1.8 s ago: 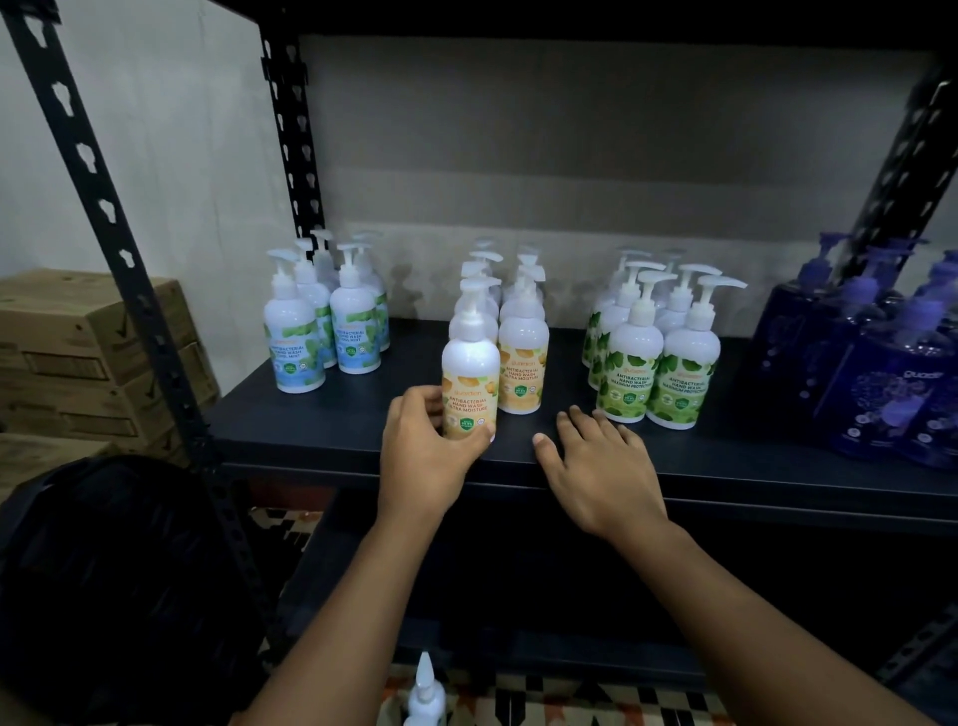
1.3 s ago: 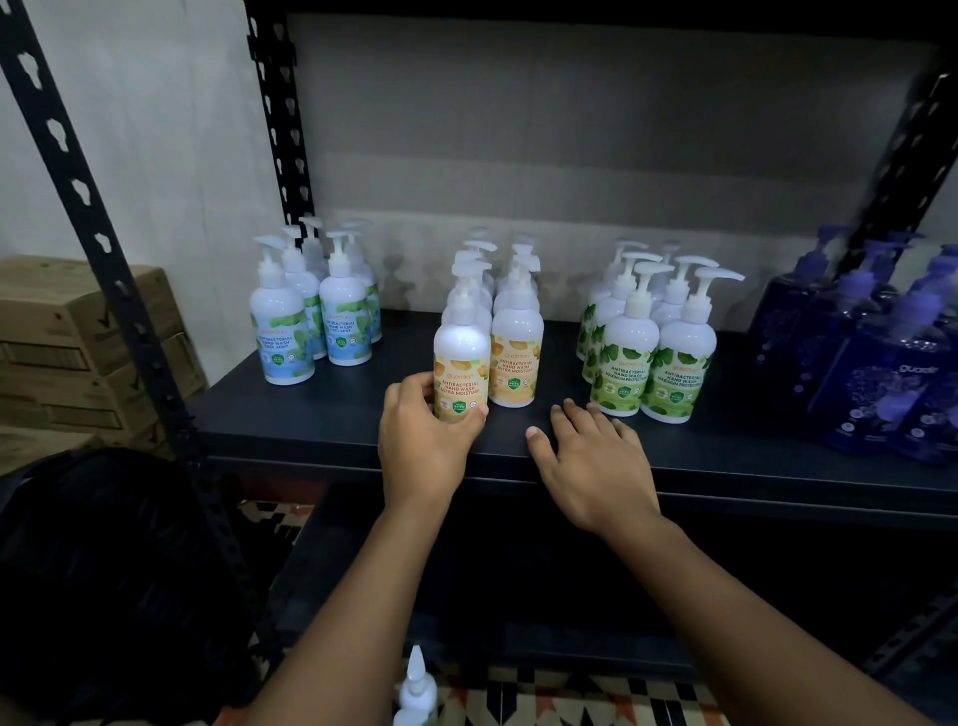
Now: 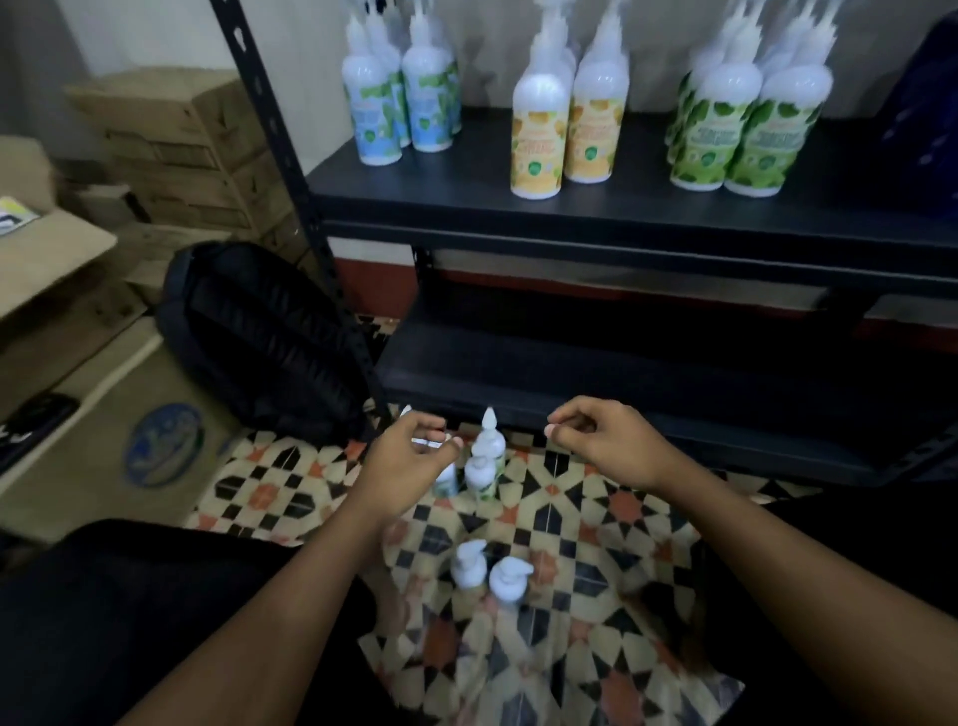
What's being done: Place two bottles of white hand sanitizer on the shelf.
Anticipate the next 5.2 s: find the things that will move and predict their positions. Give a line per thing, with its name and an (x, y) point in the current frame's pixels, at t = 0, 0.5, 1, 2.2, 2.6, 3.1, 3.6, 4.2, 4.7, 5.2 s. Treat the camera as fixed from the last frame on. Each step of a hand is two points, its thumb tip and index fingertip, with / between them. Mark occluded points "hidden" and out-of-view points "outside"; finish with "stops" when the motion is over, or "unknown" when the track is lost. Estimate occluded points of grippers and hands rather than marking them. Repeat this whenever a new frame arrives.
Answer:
white pump bottle with blue label: (445, 476) (445, 476) (440, 467) (514, 272) (576, 281) (588, 287) (589, 290) (606, 191) (597, 212) (608, 218)
white pump bottle with green label: (481, 475) (481, 475) (481, 471) (664, 287) (691, 308) (692, 297) (711, 292) (746, 177) (730, 143) (728, 145)
left hand: (460, 442)/(448, 431) (441, 483)/(421, 482) (458, 483)/(436, 478) (523, 249)/(527, 265) (571, 241)/(598, 268) (618, 312)/(601, 292) (604, 312)/(605, 295) (634, 215)/(622, 190) (621, 234)/(611, 214) (634, 234)/(621, 218)
right hand: (546, 426)/(547, 425) (506, 495)/(510, 488) (472, 494)/(493, 468) (652, 246)/(635, 276) (706, 245)/(657, 275) (660, 321)/(675, 298) (676, 310)/(684, 298) (702, 196)/(757, 155) (692, 163)/(734, 135) (690, 196)/(742, 163)

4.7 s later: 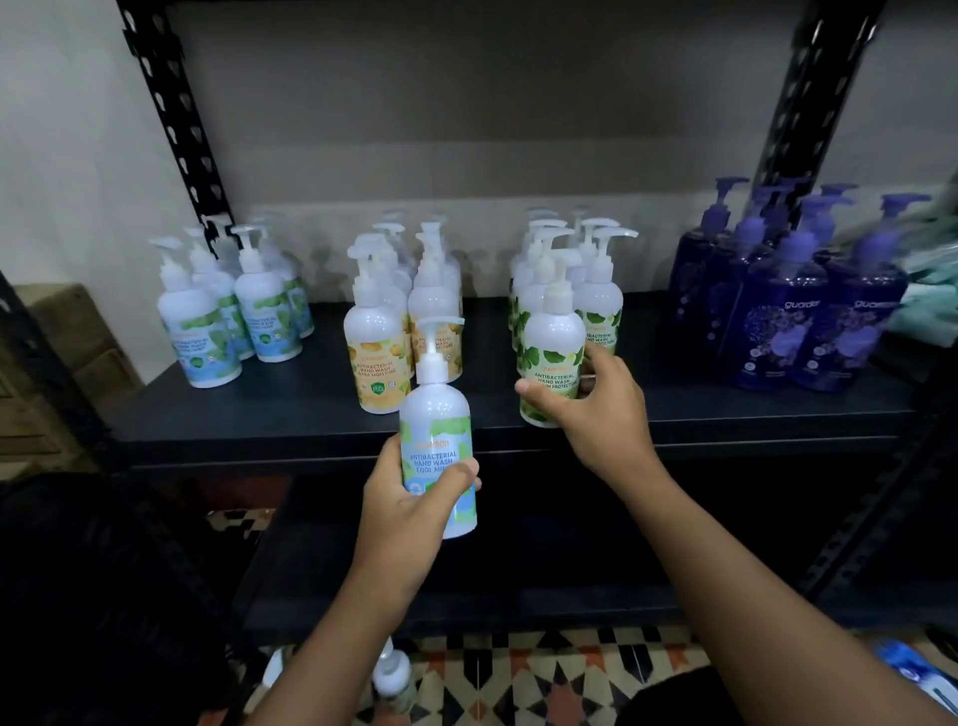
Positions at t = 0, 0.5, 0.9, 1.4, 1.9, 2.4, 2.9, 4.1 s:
white pump bottle with blue label: (437, 449) (447, 453) (442, 456) (437, 459) (291, 471) (140, 449) (217, 358) (265, 328)
left hand: (468, 464)/(454, 445) (481, 463)/(465, 446) (477, 467)/(462, 449) (469, 473)/(455, 454) (314, 483)/(278, 459) (137, 461)/(113, 437) (222, 372)/(169, 354) (263, 359)/(227, 361)
right hand: (522, 382)/(553, 351) (531, 403)/(569, 367) (535, 390)/(564, 364) (530, 391)/(565, 361) (387, 440)/(399, 401) (243, 439)/(282, 383) (265, 427)/(293, 391) (262, 430)/(294, 395)

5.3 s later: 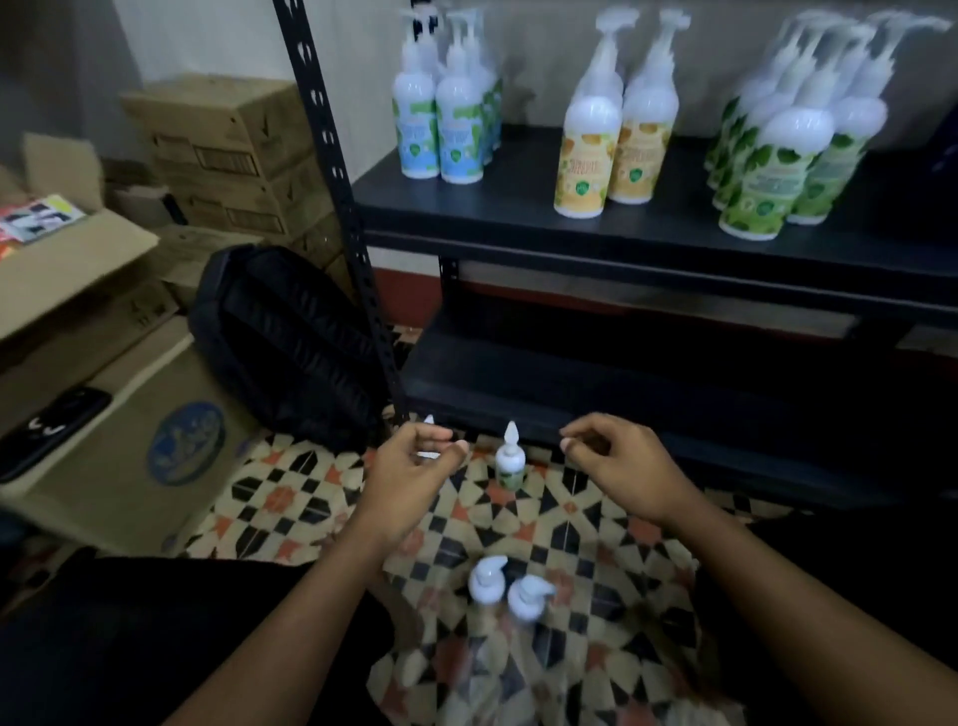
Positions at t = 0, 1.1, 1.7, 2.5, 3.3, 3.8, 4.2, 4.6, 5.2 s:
white pump bottle with blue label: (428, 445) (433, 458) (502, 440) (601, 303) (638, 304) (651, 301) (702, 230) (696, 213) (709, 236)
white pump bottle with green label: (510, 461) (511, 460) (575, 471) (725, 314) (735, 311) (783, 305) (884, 242) (892, 169) (857, 181)
left hand: (463, 444)/(453, 441) (448, 475)/(427, 472) (514, 439)/(504, 433) (594, 242)/(626, 270) (664, 329)/(631, 308) (694, 334)/(647, 304) (746, 267)/(695, 233) (721, 255)/(695, 210) (749, 274)/(705, 238)
right hand: (563, 440)/(559, 438) (496, 475)/(520, 452) (564, 472)/(582, 458) (736, 248)/(679, 281) (704, 337)/(713, 309) (737, 325)/(771, 291) (828, 262)/(867, 235) (844, 193)/(896, 161) (816, 239)/(876, 199)

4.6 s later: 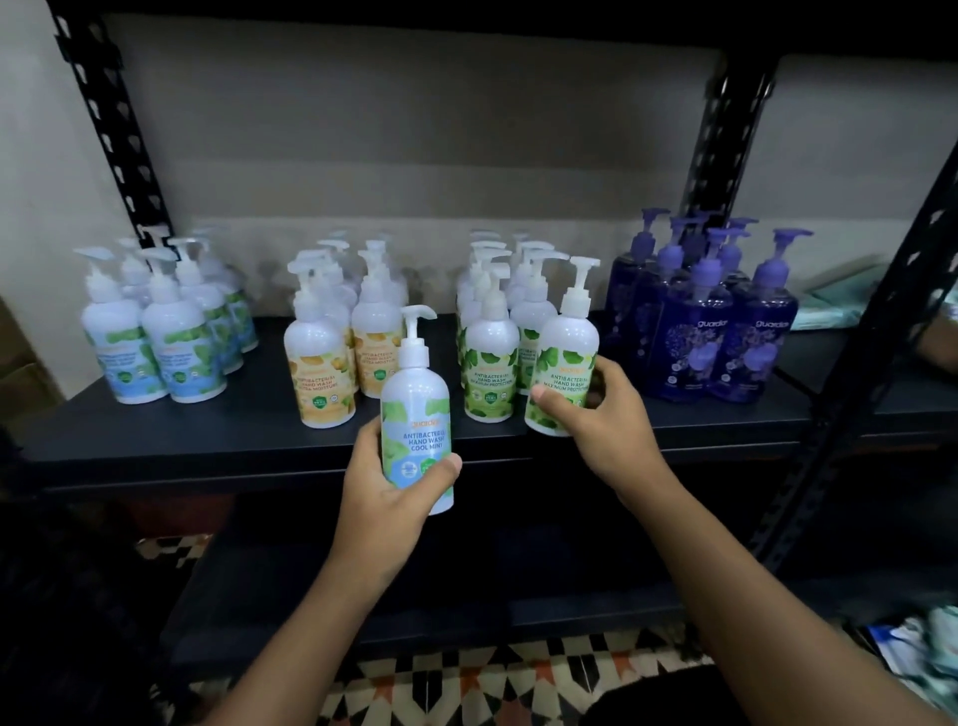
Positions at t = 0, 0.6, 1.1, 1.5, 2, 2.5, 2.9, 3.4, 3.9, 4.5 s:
white pump bottle with blue label: (416, 431) (423, 455) (421, 453) (415, 458) (278, 480) (147, 490) (205, 426) (206, 377) (192, 365) (135, 359)
white pump bottle with green label: (563, 367) (548, 369) (543, 359) (543, 358) (554, 362) stops
left hand: (453, 463)/(419, 423) (475, 485)/(437, 446) (470, 483)/(433, 448) (466, 491)/(426, 455) (294, 518)/(254, 484) (121, 530)/(87, 493) (192, 458)/(163, 431) (205, 404)/(150, 384) (196, 402)/(133, 400) (130, 401)/(73, 399)
right hand: (534, 391)/(566, 356) (537, 421)/(570, 379) (531, 406)/(555, 370) (525, 404)/(563, 367) (400, 428)/(412, 386) (319, 428)/(360, 424) (324, 434)/(373, 413) stops

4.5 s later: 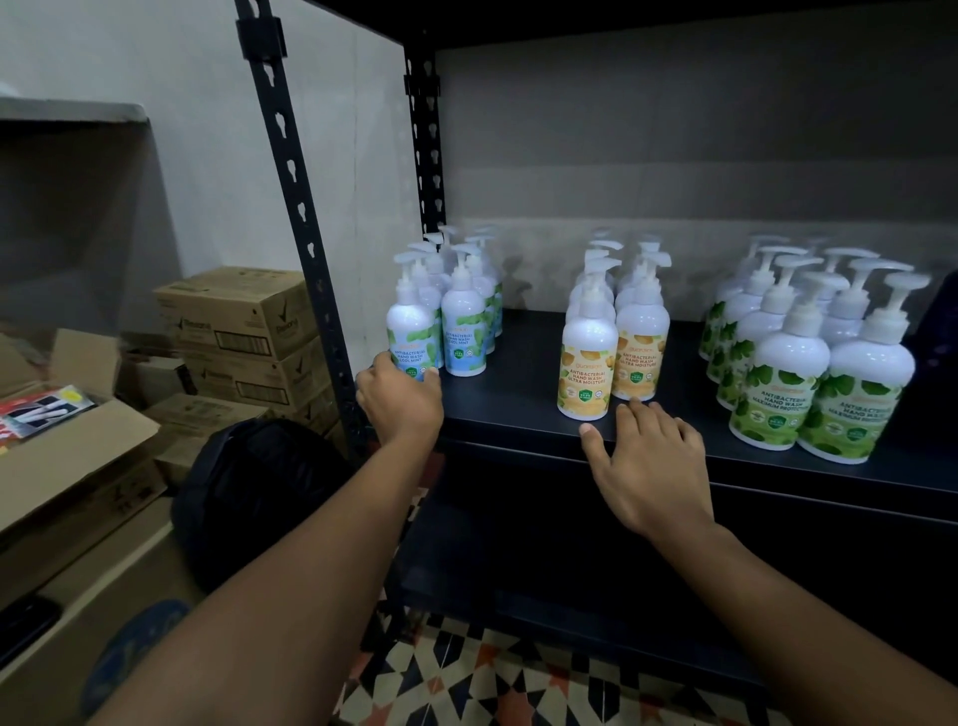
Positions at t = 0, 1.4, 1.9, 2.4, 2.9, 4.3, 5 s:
white pump bottle with orange label: hidden hidden outside outside outside (496, 524) (577, 528)
white pump bottle with blue label: hidden hidden outside outside outside (663, 551) (744, 538)
left hand: (430, 369)/(392, 361) (444, 418)/(386, 404) outside/(478, 724) outside outside (485, 472)/(512, 486) (624, 542)/(569, 500)
right hand: (592, 429)/(625, 411) (598, 451)/(619, 423) outside/(590, 708) outside outside (657, 495)/(614, 505) (698, 545)/(701, 512)

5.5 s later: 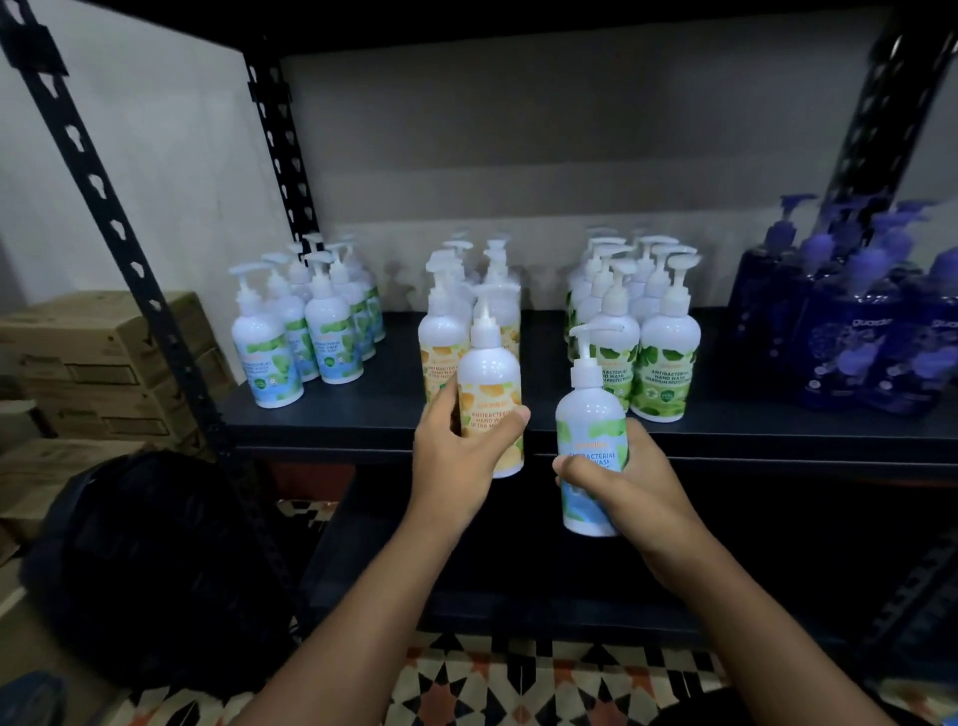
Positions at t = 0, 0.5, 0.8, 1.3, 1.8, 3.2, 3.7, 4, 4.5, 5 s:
white pump bottle with orange label: (489, 401) (499, 362) (500, 362) (493, 351) stops
white pump bottle with blue label: (591, 454) (590, 437) (585, 440) (584, 446) (584, 451) (312, 352) (323, 361) (320, 358) (309, 355) (312, 356)
left hand: (523, 414)/(504, 393) (531, 377)/(500, 359) (531, 396)/(482, 384) (519, 381)/(473, 372) (512, 391)/(470, 379) (296, 423)/(268, 402) (295, 422)/(268, 401) (296, 421)/(267, 401) (295, 423)/(265, 400) (303, 418)/(256, 389)
right hand: (554, 462)/(574, 434) (557, 448)/(575, 420) (545, 450)/(567, 421) (550, 458)/(566, 431) (545, 460)/(568, 433) (285, 367)/(313, 333) (301, 393)/(346, 345) (305, 390)/(339, 358) (293, 387)/(329, 360) (297, 385)/(333, 361)

